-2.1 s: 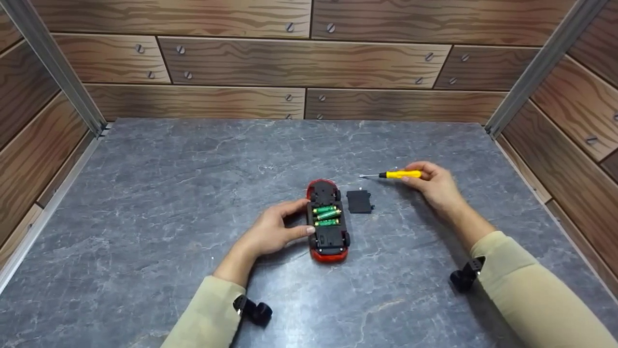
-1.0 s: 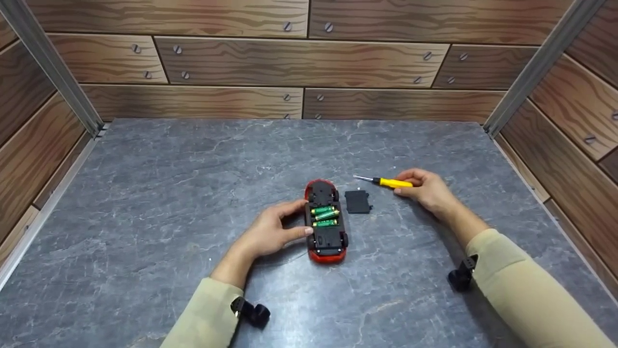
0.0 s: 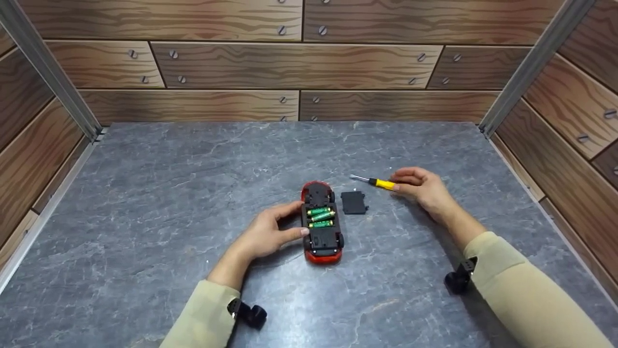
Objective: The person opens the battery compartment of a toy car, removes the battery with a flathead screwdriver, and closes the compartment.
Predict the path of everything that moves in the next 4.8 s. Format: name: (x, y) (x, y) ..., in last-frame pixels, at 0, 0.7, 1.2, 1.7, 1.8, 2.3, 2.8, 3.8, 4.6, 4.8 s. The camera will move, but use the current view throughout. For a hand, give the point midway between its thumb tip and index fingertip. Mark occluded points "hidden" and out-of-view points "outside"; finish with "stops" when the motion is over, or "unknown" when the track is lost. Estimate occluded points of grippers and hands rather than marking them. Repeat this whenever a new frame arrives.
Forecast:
left hand: (316, 218) (312, 215) (319, 235) (325, 259) (324, 260) (312, 253) (305, 242) (304, 229) (298, 227) (298, 227)
right hand: (399, 185) (369, 191) (347, 200) (347, 206) (347, 206) (353, 212) (359, 228) (359, 243) (340, 217) (335, 218)

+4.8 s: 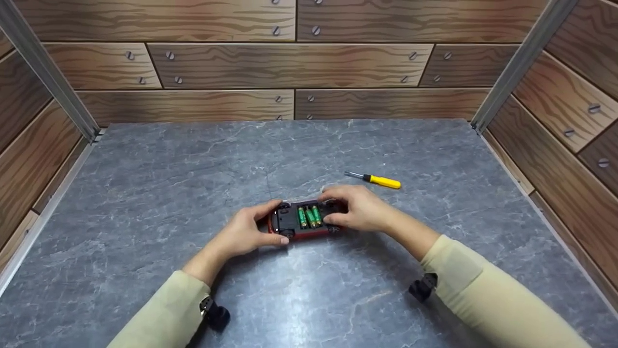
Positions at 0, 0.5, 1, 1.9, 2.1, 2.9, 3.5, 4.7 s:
green AA battery: (316, 214) (316, 214) (314, 214) (315, 214) (316, 214) (315, 215) (334, 198) (373, 199)
right hand: (330, 214) (325, 217) (325, 219) (325, 219) (326, 220) (325, 222) (343, 204) (381, 206)

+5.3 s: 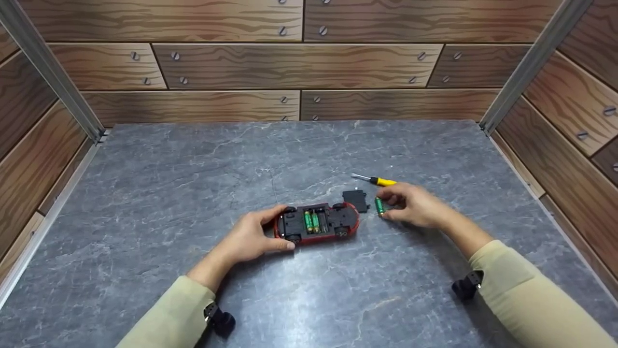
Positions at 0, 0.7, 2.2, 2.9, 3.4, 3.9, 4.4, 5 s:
green AA battery: (316, 221) (316, 221) (316, 221) (315, 221) (316, 221) (316, 222) (317, 220) (329, 203)
right hand: (387, 211) (387, 210) (324, 226) (323, 226) (323, 227) (323, 227) (325, 225) (335, 209)

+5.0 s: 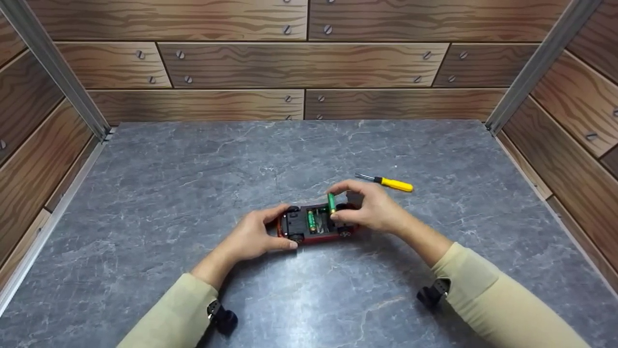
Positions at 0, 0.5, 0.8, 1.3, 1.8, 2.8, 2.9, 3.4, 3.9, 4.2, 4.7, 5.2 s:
green AA battery: (332, 203) (360, 194) (381, 192) (394, 196) (394, 203) (392, 206) stops
right hand: (339, 209) (366, 200) (386, 197) (398, 200) (399, 206) (397, 210) (397, 210) (396, 210) (397, 209) (400, 207) (384, 197) (344, 208)

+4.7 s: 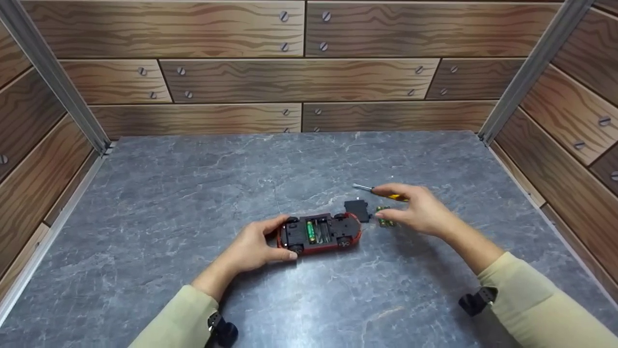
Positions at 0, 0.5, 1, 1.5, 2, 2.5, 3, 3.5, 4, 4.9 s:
right hand: (381, 207) (343, 218) (324, 226) (320, 231) (319, 235) stops

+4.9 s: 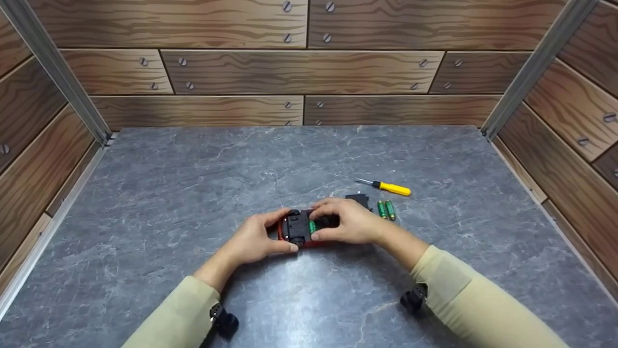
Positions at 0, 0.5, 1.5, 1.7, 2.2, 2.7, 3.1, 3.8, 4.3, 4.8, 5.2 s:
green AA battery: (313, 226) (314, 228) (365, 196) (386, 194) (401, 204) stops
right hand: (320, 231) (321, 234) (372, 202) (391, 198) (407, 208) (405, 213) (405, 213) (405, 213) (405, 213) (405, 213) (404, 208)

